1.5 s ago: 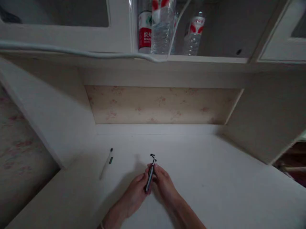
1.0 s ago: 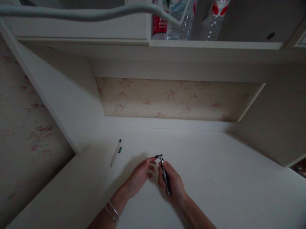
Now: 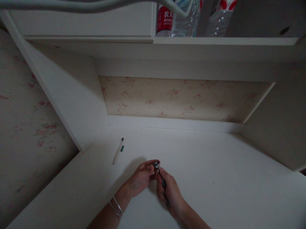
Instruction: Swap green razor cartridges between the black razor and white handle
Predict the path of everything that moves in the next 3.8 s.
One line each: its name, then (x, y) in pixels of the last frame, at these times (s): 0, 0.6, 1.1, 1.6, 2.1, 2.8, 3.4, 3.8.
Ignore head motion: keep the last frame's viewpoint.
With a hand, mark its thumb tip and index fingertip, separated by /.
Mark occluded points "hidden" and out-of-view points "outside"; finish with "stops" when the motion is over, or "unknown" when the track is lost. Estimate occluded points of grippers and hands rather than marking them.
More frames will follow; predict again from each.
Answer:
black razor handle: (164, 183) (165, 162) (161, 157) (157, 152) (158, 151) (162, 153) stops
green razor cartridge: (156, 163) (150, 158) (152, 162) (148, 159) (149, 159) (149, 160) (150, 159) (152, 162)
left hand: (153, 167)/(157, 162) (154, 161)/(149, 154) (155, 166)/(151, 158) (152, 163)/(148, 156) (151, 163)/(147, 156) (151, 163)/(147, 156) (151, 163)/(147, 156) (153, 165)/(150, 159)
right hand: (161, 168)/(159, 182) (163, 163)/(164, 158) (162, 157)/(161, 157) (159, 153)/(159, 153) (159, 153)/(159, 154) (164, 157)/(162, 155) (162, 154)/(165, 153) (160, 158)/(157, 162)

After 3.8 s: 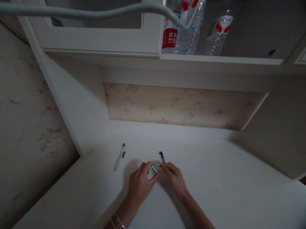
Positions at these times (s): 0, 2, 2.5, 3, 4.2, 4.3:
white toothbrush: (120, 157) (120, 157) (121, 154) (124, 153) (157, 182) (155, 184)
left hand: (156, 172)/(153, 165) (150, 167)/(153, 164) stops
right hand: (162, 165)/(160, 169) (128, 167)/(130, 169) (111, 165)/(111, 165) (129, 169)/(127, 168) (156, 198)/(153, 203) (155, 201)/(152, 207)

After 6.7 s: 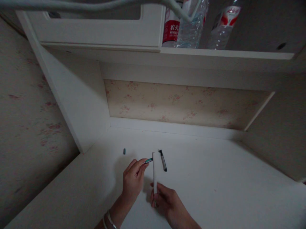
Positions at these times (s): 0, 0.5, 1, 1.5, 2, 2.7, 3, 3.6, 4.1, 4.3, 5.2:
white toothbrush: (155, 178) (154, 178) (151, 183) (152, 182) (152, 180) (153, 179) (155, 176) (159, 174) (155, 180) (160, 175) (156, 178)
right hand: (153, 194)/(151, 200) (152, 196)/(150, 200) (150, 200)/(148, 205) (151, 199)/(146, 184) (151, 198)/(145, 189) (152, 197)/(146, 184) (153, 195)/(148, 182) (161, 181)/(159, 192) (158, 186)/(156, 197) (161, 182)/(159, 194) (159, 184)/(156, 194)

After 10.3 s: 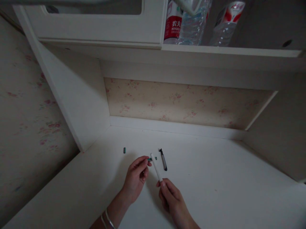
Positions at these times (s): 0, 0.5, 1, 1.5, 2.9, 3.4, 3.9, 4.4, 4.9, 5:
left hand: (148, 161)/(148, 159) (148, 162)/(148, 161) (148, 162)/(149, 161) (149, 162)/(149, 163) (148, 162)/(148, 160) (149, 163)/(149, 165) stops

